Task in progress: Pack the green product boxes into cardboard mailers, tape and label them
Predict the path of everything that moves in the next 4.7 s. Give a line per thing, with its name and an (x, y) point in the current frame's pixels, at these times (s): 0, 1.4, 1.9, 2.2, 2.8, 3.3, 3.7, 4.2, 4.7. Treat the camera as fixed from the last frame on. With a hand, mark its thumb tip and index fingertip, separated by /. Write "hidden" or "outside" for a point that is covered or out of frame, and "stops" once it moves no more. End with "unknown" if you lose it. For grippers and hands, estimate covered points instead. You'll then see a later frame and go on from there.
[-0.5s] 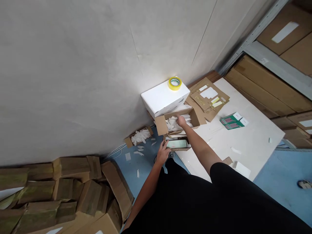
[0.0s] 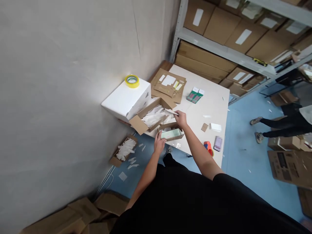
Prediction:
small cardboard mailer box: (171, 133) (191, 132) (190, 131) (191, 131) (190, 131) (190, 130) (190, 129) (192, 131) (192, 132)
orange and blue tape dispenser: (208, 148) (208, 148) (208, 148) (208, 148) (208, 148) (208, 148) (208, 148) (207, 147) (209, 142)
white packing paper strips: (172, 112) (188, 128) (188, 128) (188, 128) (188, 128) hidden hidden hidden hidden
left hand: (165, 140)/(166, 140) (183, 134)/(180, 126) (179, 138)/(180, 130) (180, 137)/(182, 132) (180, 129)/(181, 123) (183, 133)/(183, 128) (183, 132)/(182, 126) (185, 133)/(184, 127) (184, 133)/(184, 128)
right hand: (175, 114)/(172, 114) (199, 139)/(201, 133) (193, 141)/(196, 133) (193, 141)/(196, 133) (196, 135)/(199, 135) (195, 135)/(196, 131) (205, 137)/(209, 132) (203, 149)/(204, 148) (207, 145)/(207, 143)

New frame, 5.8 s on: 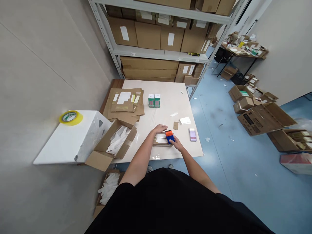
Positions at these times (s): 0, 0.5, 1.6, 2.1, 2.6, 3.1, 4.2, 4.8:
small cardboard mailer box: (162, 139) (162, 139) (162, 139) (162, 139) (162, 139) (167, 139) (168, 138) (153, 138)
orange and blue tape dispenser: (170, 136) (169, 136) (169, 135) (169, 137) (168, 137) (169, 137) (186, 138) (158, 135)
left hand: (168, 127)/(168, 129) (166, 129)/(167, 130) (149, 131)/(149, 132) (149, 137)/(150, 138) unknown
right hand: (169, 140)/(169, 137) (169, 140)/(169, 137) (169, 135)/(174, 137) (168, 137)/(172, 138) (168, 136)/(172, 136) (169, 137)/(173, 136) (186, 138)/(190, 138) (157, 134)/(162, 134)

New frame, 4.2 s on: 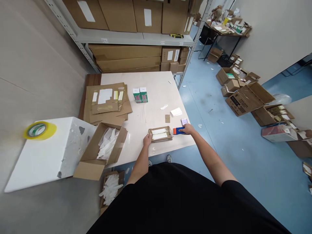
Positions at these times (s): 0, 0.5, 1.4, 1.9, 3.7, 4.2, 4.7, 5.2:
small cardboard mailer box: (160, 135) (146, 137) (163, 134) (157, 134) hidden (149, 136) (147, 136) (146, 135)
orange and blue tape dispenser: (179, 131) (149, 133) (170, 130) (172, 132) (175, 132) (148, 132) (167, 130) (161, 134)
left hand: (151, 134)/(152, 136) (141, 131)/(143, 133) (158, 129)/(158, 132) (151, 130)/(152, 133) unknown
right hand: (179, 131)/(182, 131) (149, 133)/(154, 131) (169, 129)/(175, 129) (172, 131)/(177, 132) (175, 131)/(180, 132) (147, 131)/(153, 128) (164, 129)/(170, 128) (160, 134)/(163, 134)

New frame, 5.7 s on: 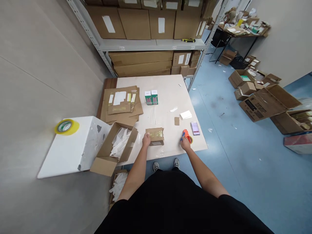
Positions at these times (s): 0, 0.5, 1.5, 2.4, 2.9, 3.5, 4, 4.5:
small cardboard mailer box: (155, 136) (160, 135) (160, 129) stops
left hand: (148, 133)/(150, 133) (154, 137)/(146, 129) (167, 120)/(166, 116) (179, 114)/(177, 114) (179, 112)/(177, 112) (187, 111)/(182, 108) (186, 109)/(184, 111) (182, 106)/(178, 109)
right hand: (181, 141)/(181, 136) (168, 130)/(167, 128) (182, 121)/(184, 115) (187, 119)/(184, 118) (189, 109)/(188, 110) (188, 110)/(189, 110) (189, 108)/(190, 110) (187, 111)/(185, 105)

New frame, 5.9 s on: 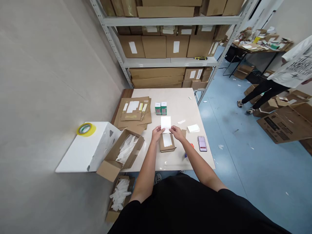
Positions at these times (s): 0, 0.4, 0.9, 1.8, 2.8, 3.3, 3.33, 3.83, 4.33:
white shipping label: (166, 124) (152, 129) (154, 132) (165, 140) (167, 143) (155, 148) (153, 148) (76, 205) outside
label backing paper: hidden hidden hidden hidden hidden (157, 150) (157, 150) (116, 179) (93, 218)
left hand: (165, 129)/(164, 127) (152, 135)/(152, 134) (154, 138)/(154, 136) (166, 141)/(164, 138) (167, 143)/(166, 140) (153, 149)/(154, 153) (149, 150)/(150, 155) (64, 218)/(74, 210) outside
right hand: (169, 129)/(170, 131) (159, 138)/(159, 137) (161, 142)/(162, 142) (165, 141)/(165, 142) (170, 144)/(171, 145) (160, 147)/(162, 147) (159, 148)/(161, 147) (117, 178)/(122, 175) (88, 216)/(93, 213)

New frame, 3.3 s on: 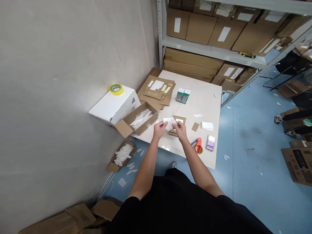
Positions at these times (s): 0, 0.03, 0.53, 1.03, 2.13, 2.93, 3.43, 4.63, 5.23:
small cardboard mailer box: (177, 126) (177, 126) (177, 126) (177, 126) (177, 126) (177, 126) (177, 126) (177, 124) (169, 122)
white shipping label: (169, 122) (166, 121) (97, 137) (65, 169) (117, 128) (180, 120) (177, 121) (178, 123) hidden
label backing paper: (169, 125) (169, 125) (128, 134) (102, 157) hidden hidden hidden hidden hidden
left hand: (167, 121)/(166, 127) (163, 121)/(162, 126) (89, 141)/(95, 141) (58, 174)/(65, 176) (122, 134)/(114, 129) (174, 122)/(171, 119) (174, 122)/(172, 122) (177, 128)/(178, 123) (165, 124)/(164, 121)
right hand: (173, 123)/(174, 124) (172, 123)/(174, 124) (129, 134)/(133, 134) (99, 154)/(103, 153) (113, 130)/(117, 132) (177, 120)/(177, 120) (179, 125)/(179, 127) (180, 130)/(183, 130) (174, 127)/(176, 125)

